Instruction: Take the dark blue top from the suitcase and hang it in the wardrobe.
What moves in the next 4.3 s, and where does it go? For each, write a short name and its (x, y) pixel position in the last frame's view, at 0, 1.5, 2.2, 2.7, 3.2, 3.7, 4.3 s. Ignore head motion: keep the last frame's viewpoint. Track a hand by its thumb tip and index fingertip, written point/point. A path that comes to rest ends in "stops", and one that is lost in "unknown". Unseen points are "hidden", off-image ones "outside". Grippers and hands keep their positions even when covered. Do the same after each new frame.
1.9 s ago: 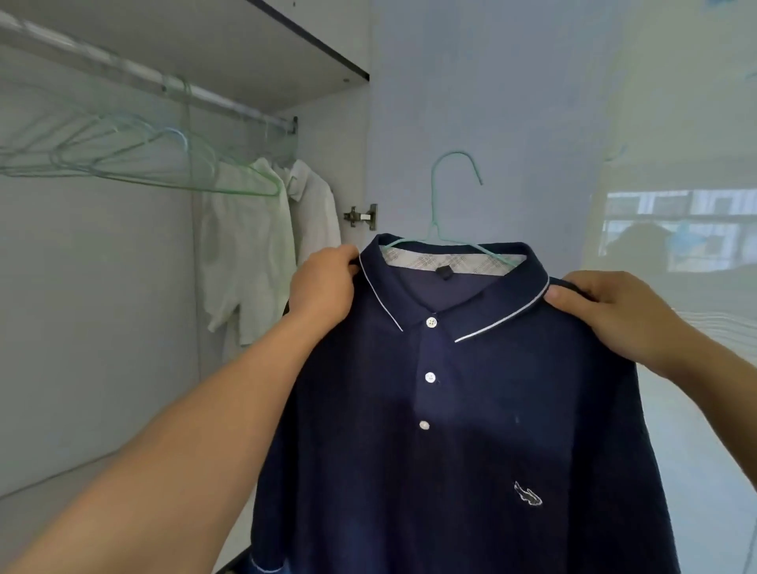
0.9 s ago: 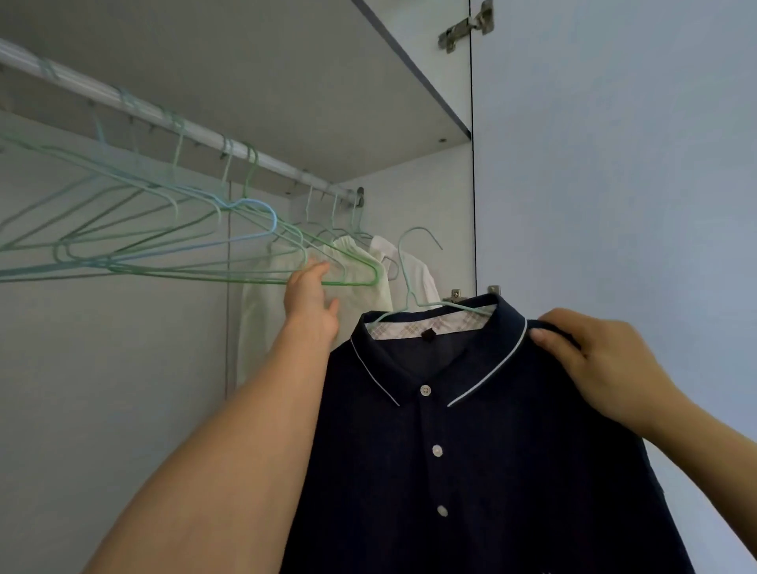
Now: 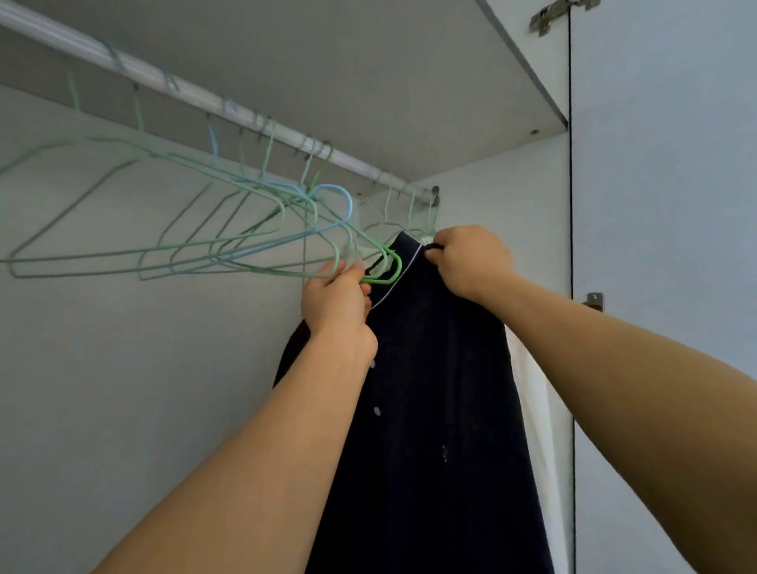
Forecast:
dark blue polo shirt on a hanger: (426, 414) (399, 396) (388, 413) stops
bright green wire hanger: (307, 249) (329, 265) (334, 244) (318, 251) (307, 246) (350, 231) (373, 409)
pale green wire hanger: (296, 246) (325, 262) (313, 242) (302, 245) (298, 244) (293, 232) (296, 263)
left hand: (363, 268)/(350, 260) (367, 300)/(362, 292) (368, 277)/(382, 267) (374, 260)/(389, 270) (394, 259)/(390, 271) (374, 247)/(376, 262) (353, 308)/(317, 291)
right hand: (428, 244)/(438, 254) (419, 240)/(436, 243) (387, 237)/(375, 265) (379, 258)/(377, 270) (382, 282)/(373, 284) (405, 264)/(403, 253) (462, 394)/(457, 426)

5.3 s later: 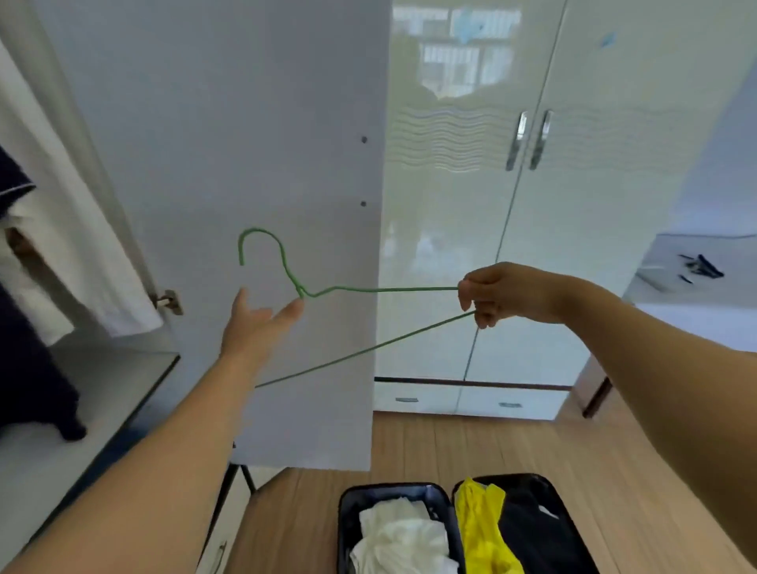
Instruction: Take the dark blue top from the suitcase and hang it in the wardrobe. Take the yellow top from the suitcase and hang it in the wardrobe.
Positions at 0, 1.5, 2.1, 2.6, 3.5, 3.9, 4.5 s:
bright green wire hanger: (337, 320) (410, 554) (421, 560) (439, 572) stops
yellow top with dark stripes: (483, 530) (486, 553) (519, 550) (502, 569) (492, 558) (501, 570) outside
left hand: (305, 299)/(256, 294) (399, 526)/(392, 520) (451, 528)/(428, 494) (493, 510)/(497, 505) (489, 520)/(488, 512) (501, 540)/(499, 521) (472, 551)/(482, 535)
right hand: (459, 288)/(467, 311) (505, 560)/(510, 551) (577, 508)/(574, 512) (498, 518)/(498, 509) (510, 533)/(505, 533) (512, 523)/(497, 525) (489, 558)/(490, 559)

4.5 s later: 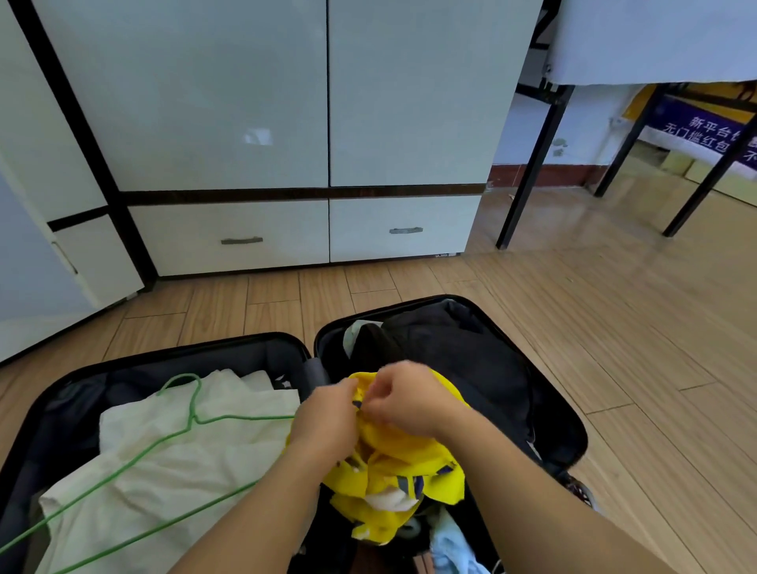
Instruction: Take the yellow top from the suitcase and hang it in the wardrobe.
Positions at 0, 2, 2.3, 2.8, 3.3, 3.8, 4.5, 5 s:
yellow top with dark stripes: (390, 462) (405, 391) (390, 422) (394, 417) (423, 383) (428, 376) (445, 455) (433, 423)
left hand: (339, 407)/(360, 377) (394, 313)/(404, 289) (388, 343)/(416, 316) (379, 324)/(378, 287) (377, 298)/(373, 310) (378, 290)/(408, 317) (407, 396)/(415, 401) (377, 292)/(405, 288)
right hand: (370, 404)/(372, 407) (405, 360)/(396, 353) (395, 358)/(385, 341) (402, 370)/(394, 377) (497, 252)/(493, 275) (542, 262)/(547, 280) (472, 391)/(474, 366) (428, 346)/(415, 342)

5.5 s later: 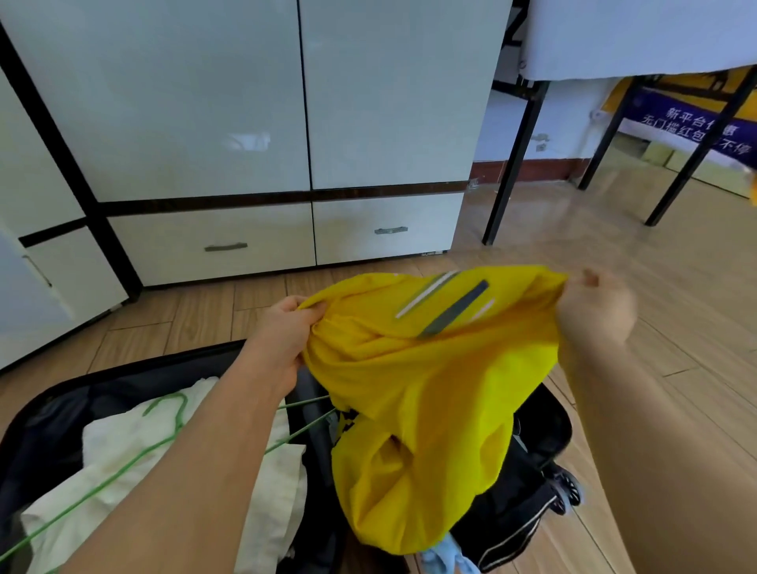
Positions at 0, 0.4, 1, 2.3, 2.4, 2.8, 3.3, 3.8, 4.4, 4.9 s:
yellow top with dark stripes: (426, 391) (415, 431) (454, 390) (440, 459) (441, 461) (445, 456) (424, 453) (399, 418) (435, 384) (411, 397)
left hand: (327, 301)/(331, 303) (329, 283)/(368, 288) (413, 391)/(406, 373) (380, 411)/(378, 396) (390, 418)/(385, 426) (400, 419)/(401, 439) (387, 338)/(397, 350) (357, 243)/(366, 251) (399, 346)/(404, 355) (353, 320)/(376, 325)
right hand: (576, 268)/(575, 272) (384, 316)/(384, 322) (543, 193)/(488, 212) (441, 337)/(441, 343) (430, 323)/(428, 326) (431, 337)/(430, 336) (394, 321)/(396, 317) (435, 278)/(430, 323) (442, 275)/(437, 246) (412, 325)/(428, 312)

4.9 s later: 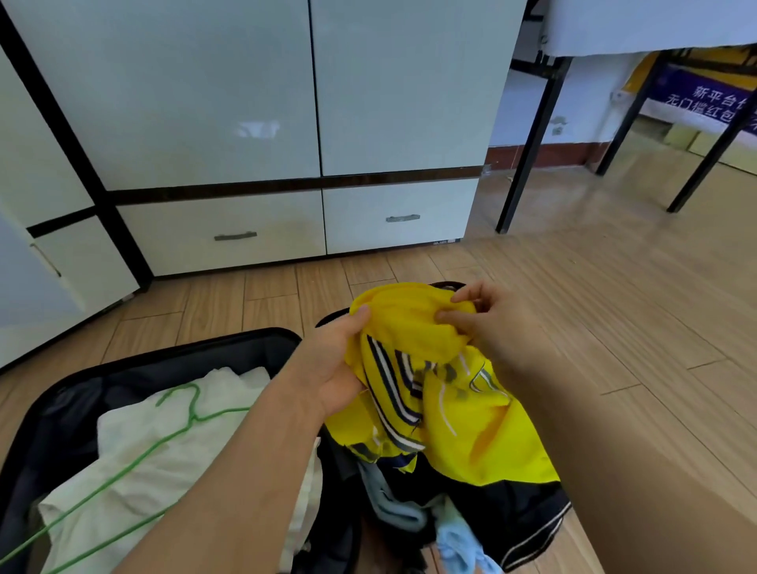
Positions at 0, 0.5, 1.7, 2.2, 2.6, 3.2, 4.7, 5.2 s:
bright green wire hanger: (189, 447) (189, 447) (189, 447) (189, 447) (189, 447) hidden (204, 388) (280, 334)
yellow top with dark stripes: (432, 391) (414, 391) (430, 393) (428, 400) (423, 401) (451, 435) (441, 416) (460, 417)
left hand: (371, 311)/(394, 315) (328, 280)/(351, 279) (346, 299)/(378, 311) (373, 307)/(391, 317) (390, 306)/(399, 309) (426, 385)/(438, 385) (271, 319)/(288, 334) (391, 342)/(387, 361)
right hand: (432, 315)/(450, 302) (432, 385)/(445, 379) (445, 315)/(470, 321) (435, 317)/(460, 327) (412, 308)/(419, 330) (420, 356)/(449, 342) (457, 363)/(454, 318) (461, 365)/(452, 310)

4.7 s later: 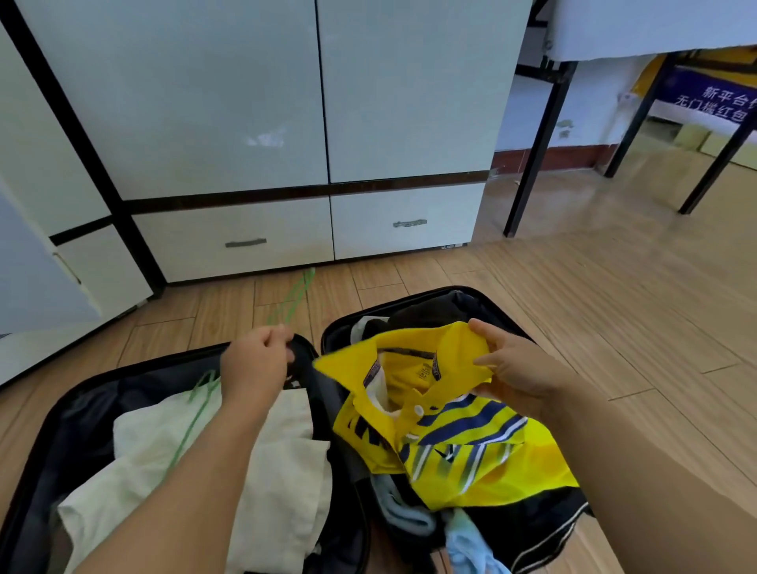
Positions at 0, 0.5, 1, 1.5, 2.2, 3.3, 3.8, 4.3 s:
bright green wire hanger: (219, 391) (291, 337) (312, 309) (378, 277) (414, 313) (452, 311) (438, 319) (541, 249)
yellow top with dark stripes: (450, 420) (469, 420) (477, 423) (480, 420) (462, 407) (436, 386) (443, 387) (497, 296)
left hand: (281, 324)/(298, 339) (399, 346)/(395, 365) (422, 386)/(420, 405) (469, 384)/(472, 394) (357, 354)/(366, 353) (276, 352)/(269, 334) (410, 274)/(400, 259) (306, 243)/(297, 230)
right hand: (465, 367)/(462, 322) (468, 369)/(459, 314) (470, 360)/(465, 335) (467, 308)/(468, 328) (483, 315)/(477, 304) (470, 271)/(461, 262) (435, 281)/(430, 299) (598, 223)/(570, 237)

